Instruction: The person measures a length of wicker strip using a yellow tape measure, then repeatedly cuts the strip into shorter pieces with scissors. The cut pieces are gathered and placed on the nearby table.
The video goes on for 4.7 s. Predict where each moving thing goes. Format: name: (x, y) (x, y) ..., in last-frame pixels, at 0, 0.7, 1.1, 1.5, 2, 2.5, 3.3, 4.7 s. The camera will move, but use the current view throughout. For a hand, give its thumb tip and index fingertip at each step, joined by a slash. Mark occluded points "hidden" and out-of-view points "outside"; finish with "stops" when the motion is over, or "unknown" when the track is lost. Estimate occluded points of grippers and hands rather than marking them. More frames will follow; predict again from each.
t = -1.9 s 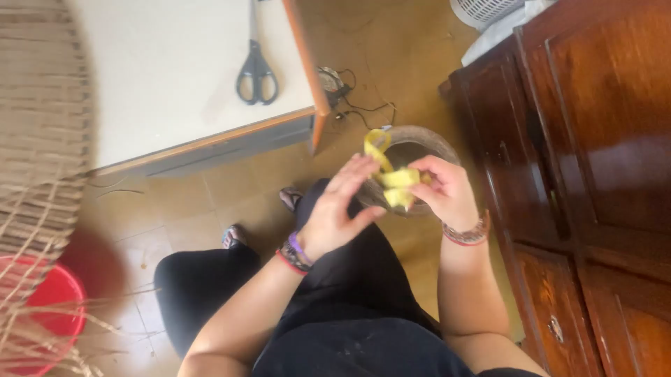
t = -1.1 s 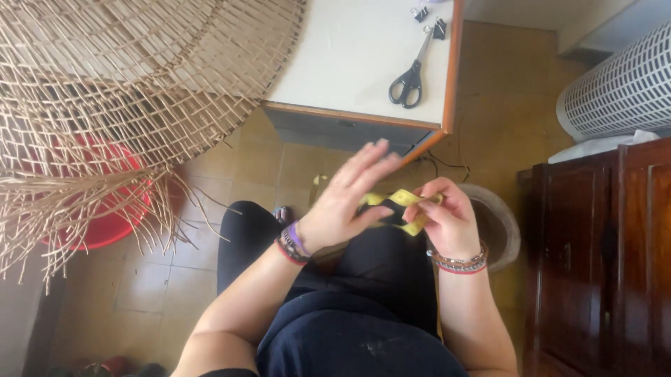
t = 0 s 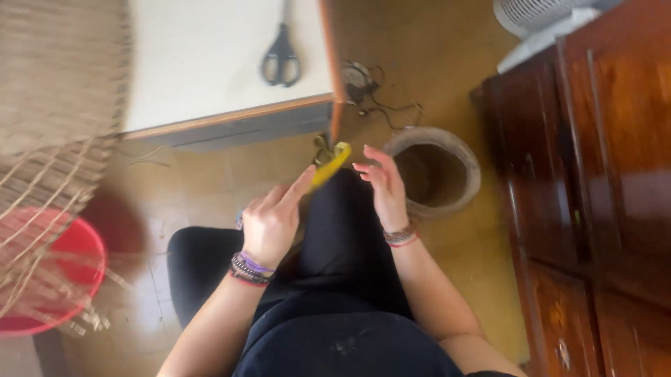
yellow tape measure: (330, 165) (415, 122) (400, 133) (397, 134) (397, 134) (406, 128) (380, 125) (287, 310)
long wicker strip: hidden hidden hidden hidden hidden (413, 146) (433, 150) (197, 292)
left hand: (290, 192)/(311, 176) (402, 145)/(413, 130) (389, 151)/(394, 145) (387, 151)/(392, 147) (387, 150)/(393, 146) (397, 152)/(407, 135) (405, 154)/(411, 174) (275, 305)/(291, 321)
right hand: (373, 169)/(367, 153) (393, 196)/(400, 189) (376, 177)/(375, 177) (373, 176)/(372, 177) (365, 170)/(364, 173) (412, 150)/(410, 160) (498, 135)/(489, 133) (310, 304)/(297, 301)

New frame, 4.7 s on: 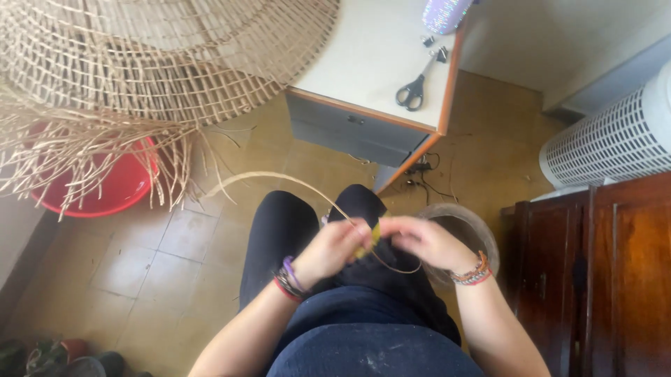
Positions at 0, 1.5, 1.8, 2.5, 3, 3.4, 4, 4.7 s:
yellow tape measure: (371, 237) (337, 245) (327, 233) (323, 233) (313, 226) (302, 237) (301, 242) (316, 254)
long wicker strip: (320, 194) (352, 230) (331, 237) (318, 241) (309, 229) (302, 237) (301, 242) (315, 265)
left hand: (368, 227)/(369, 247) (304, 241)/(302, 229) (310, 235)/(299, 208) (310, 232)/(303, 213) (197, 210)/(188, 197) (165, 230)/(155, 220) (163, 242)/(152, 233) (228, 233)/(215, 206)
right hand: (391, 238)/(380, 235) (368, 237)/(372, 253) (345, 241)/(340, 258) (326, 244)/(321, 254) (408, 244)/(397, 240) (423, 244)/(414, 246) (433, 247)/(420, 247) (390, 262)/(378, 264)

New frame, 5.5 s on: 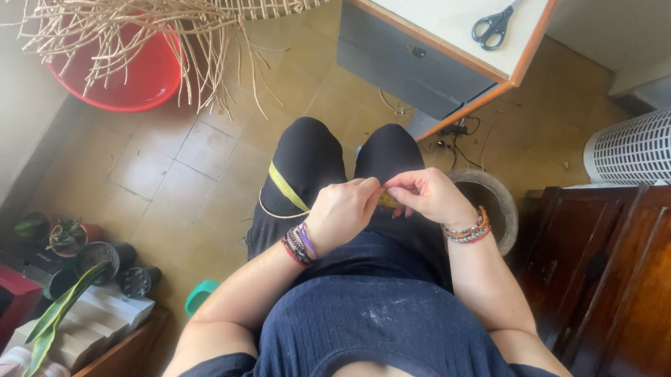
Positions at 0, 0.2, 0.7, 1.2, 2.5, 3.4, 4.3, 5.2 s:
yellow tape measure: (386, 199) (382, 199) (363, 204) stops
black-handled scissors: (501, 18) (501, 18) (501, 18) (485, 33) (386, 188) (387, 196) (429, 128) (376, 122)
long wicker strip: (382, 188) (378, 188) (376, 203) (367, 181) (417, 164) (421, 161) (387, 145) (359, 136)
left hand: (376, 190)/(369, 201) (371, 189)/(365, 201) (337, 205)/(330, 214) (326, 182)/(328, 192) (372, 171)/(375, 194) (380, 193)/(374, 220) (352, 158)/(352, 177) (361, 197)/(362, 204)
right hand: (391, 191)/(380, 193) (387, 191)/(376, 191) (415, 124)/(415, 117) (467, 53)/(486, 48) (372, 226)/(376, 196) (376, 236)/(378, 218) (402, 156)/(406, 146) (363, 149)/(366, 145)

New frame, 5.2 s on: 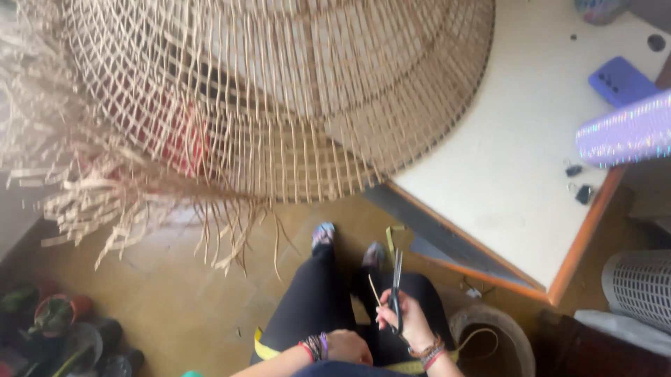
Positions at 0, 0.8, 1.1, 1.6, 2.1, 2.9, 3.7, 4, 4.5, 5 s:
black-handled scissors: (395, 293) (410, 265) (426, 217) (474, 335) (443, 343) (514, 206) (527, 241) stops
long wicker strip: (375, 291) hidden hidden hidden (396, 332) (423, 363) (433, 335) (439, 364) (383, 322) (391, 355)
bunch of short wicker pieces: hidden hidden (390, 187) (395, 309) (228, 375) (393, 294) (425, 338) (433, 355) (376, 322) (379, 358)
left hand: (370, 367)/(370, 369) (399, 198)/(388, 220) (394, 189)/(385, 209) (392, 318)/(375, 324) (308, 338)/(299, 346) (404, 301)/(419, 310) (429, 315)/(454, 297) (444, 359)/(468, 343) (225, 262)/(240, 254) (313, 293)/(265, 275)
right hand: (377, 308)/(382, 304) (402, 257)/(392, 262) (412, 242)/(411, 236) (456, 361)/(455, 350) (414, 352)/(414, 339) (517, 226)/(525, 213) (438, 340)/(426, 352) (442, 363)/(432, 376) (458, 344)/(441, 344) (443, 352)/(440, 363)

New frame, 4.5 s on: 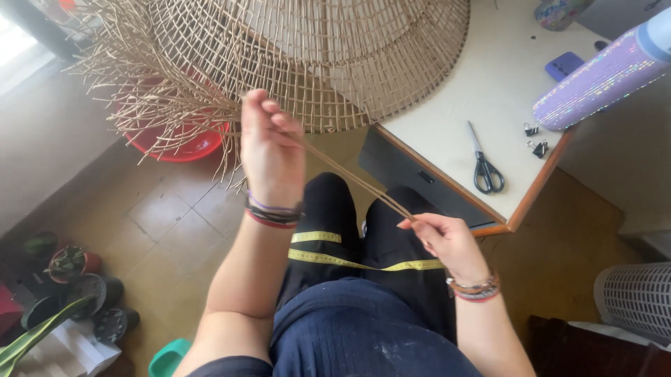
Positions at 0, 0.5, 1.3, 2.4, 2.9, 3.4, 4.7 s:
black-handled scissors: (481, 160) (481, 160) (479, 162) (410, 213) (409, 217) (430, 202) (486, 152)
long wicker strip: (356, 180) (364, 235) (432, 175) (406, 180) (427, 197) (421, 178) (411, 180)
bunch of short wicker pieces: (351, 180) (354, 237) (392, 178) (365, 177) (387, 206) (398, 195) (407, 170)
left hand: (248, 102)/(259, 93) (306, 163)/(273, 126) (390, 181)/(390, 199) (359, 181)/(361, 195) (387, 209)/(384, 223) (391, 202)/(390, 217) (410, 168)/(421, 168)
right hand: (417, 224)/(404, 226) (405, 231)/(403, 243) (487, 184)/(496, 173) (401, 242)/(396, 226) (401, 248)/(395, 233) (414, 225)/(418, 213) (415, 183)/(403, 189)

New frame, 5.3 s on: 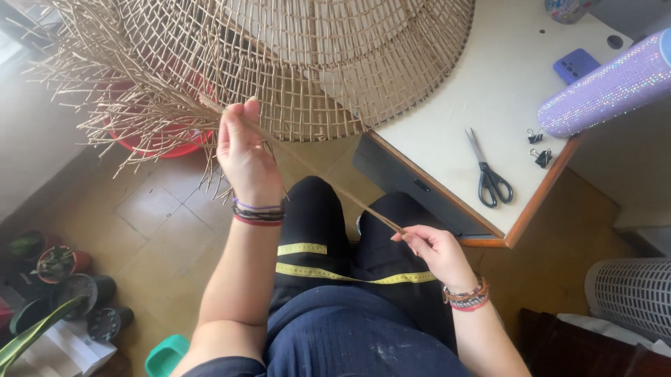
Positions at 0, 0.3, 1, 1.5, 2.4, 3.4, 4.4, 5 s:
black-handled scissors: (486, 171) (486, 171) (483, 171) (457, 234) (414, 226) (486, 171) stops
long wicker strip: (335, 188) (369, 235) (458, 206) (426, 178) (445, 211) (406, 182) (361, 189) hidden
bunch of short wicker pieces: (325, 181) (338, 221) (398, 202) (365, 182) (396, 221) (372, 193) (341, 174) (336, 235)
left hand: (226, 114)/(243, 103) (306, 158)/(243, 126) (397, 205)/(397, 221) (362, 184)/(367, 201) (391, 222)/(382, 243) (370, 169)/(385, 179) (254, 103)/(274, 102) (424, 241)/(414, 241)
right hand: (407, 235)/(395, 240) (411, 237)/(406, 248) (491, 199)/(504, 188) (444, 255)/(441, 237) (411, 264)/(406, 257) (416, 212)/(407, 218) (414, 235)/(409, 248) (426, 218)/(424, 223)

